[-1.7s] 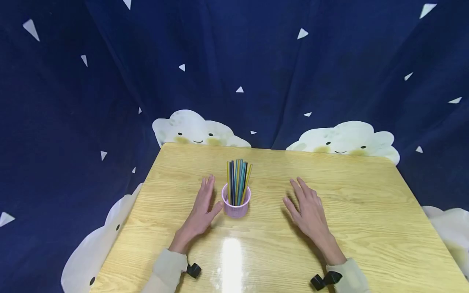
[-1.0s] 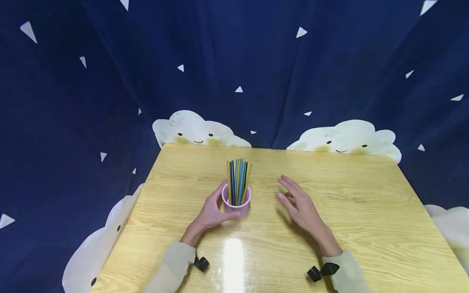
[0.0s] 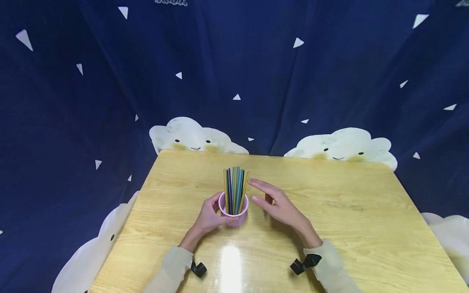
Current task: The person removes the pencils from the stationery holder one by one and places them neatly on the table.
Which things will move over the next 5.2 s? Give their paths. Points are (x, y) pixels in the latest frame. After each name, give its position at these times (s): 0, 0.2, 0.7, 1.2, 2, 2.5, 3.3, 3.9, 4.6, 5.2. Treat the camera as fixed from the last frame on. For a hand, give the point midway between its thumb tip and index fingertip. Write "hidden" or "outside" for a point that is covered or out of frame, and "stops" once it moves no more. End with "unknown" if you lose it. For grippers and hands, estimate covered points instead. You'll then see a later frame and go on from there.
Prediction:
yellow pencil: (243, 195) (243, 195) (242, 195) (243, 194) (243, 195) (243, 194) (247, 193) (252, 187) (254, 184) (260, 192)
right hand: (253, 190) (248, 192) (245, 193) (246, 192) (246, 194) (244, 196) (251, 189) (257, 182) (260, 177) (262, 185)

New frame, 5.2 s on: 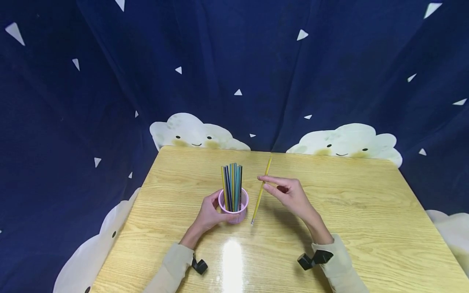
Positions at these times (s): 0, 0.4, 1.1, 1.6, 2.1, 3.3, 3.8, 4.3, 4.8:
yellow pencil: (262, 190) (259, 202) (257, 211) (257, 212) (256, 210) (257, 213) (247, 214) stops
right hand: (264, 183) (261, 190) (258, 199) (258, 200) (257, 199) (259, 201) (259, 202) (257, 195) (251, 190)

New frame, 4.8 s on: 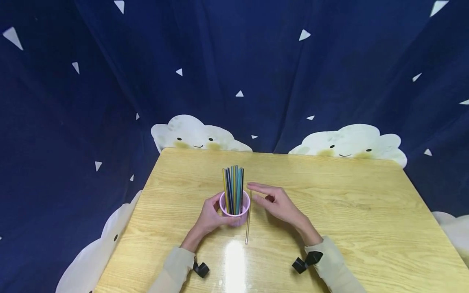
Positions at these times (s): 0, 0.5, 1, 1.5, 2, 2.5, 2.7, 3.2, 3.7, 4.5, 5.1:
black pencil: (242, 192) (242, 192) (242, 192) (242, 193) (244, 191) (245, 190) (246, 190) (247, 189) (251, 187) (264, 183) (266, 201)
right hand: (253, 193) (244, 191) (242, 193) (243, 192) (246, 188) (247, 187) (247, 186) (249, 185) (254, 181) (266, 175) (267, 189)

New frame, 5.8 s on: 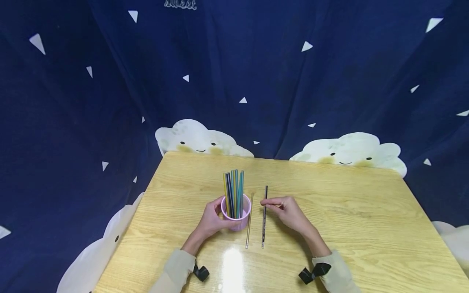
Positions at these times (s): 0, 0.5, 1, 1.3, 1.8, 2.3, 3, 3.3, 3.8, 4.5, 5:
black pencil: (265, 216) (262, 220) (261, 221) (260, 221) (261, 221) (252, 221) stops
right hand: (266, 205) (262, 207) (261, 208) (261, 209) (261, 210) (264, 210) (262, 206) (258, 203) (251, 200) (243, 198) (246, 196)

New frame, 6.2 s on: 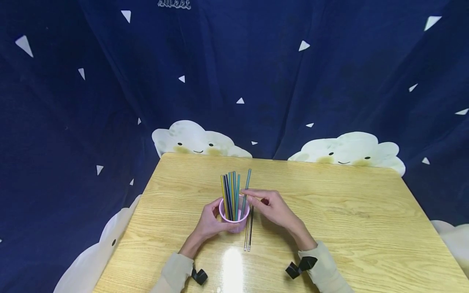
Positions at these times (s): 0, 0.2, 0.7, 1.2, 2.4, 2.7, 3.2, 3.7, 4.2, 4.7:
teal pencil: (245, 195) (247, 193) (248, 192) (252, 189) (264, 198) (264, 206) (263, 213) (260, 216) (258, 221) (257, 222)
right hand: (247, 196) (249, 195) (249, 192) (255, 187) (265, 193) (265, 199) (264, 206) (262, 210) (258, 214) (258, 215)

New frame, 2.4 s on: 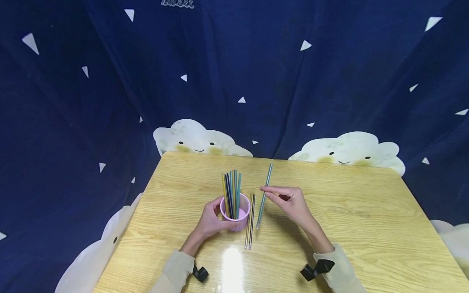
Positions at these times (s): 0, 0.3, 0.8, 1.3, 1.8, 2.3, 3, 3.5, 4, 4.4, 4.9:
teal pencil: (265, 196) (264, 205) (263, 212) (261, 215) (259, 219) (258, 220) (254, 223) stops
right hand: (266, 192) (266, 197) (265, 204) (262, 209) (259, 213) (259, 214) (259, 214) (258, 205) (253, 201) (248, 200) (242, 200)

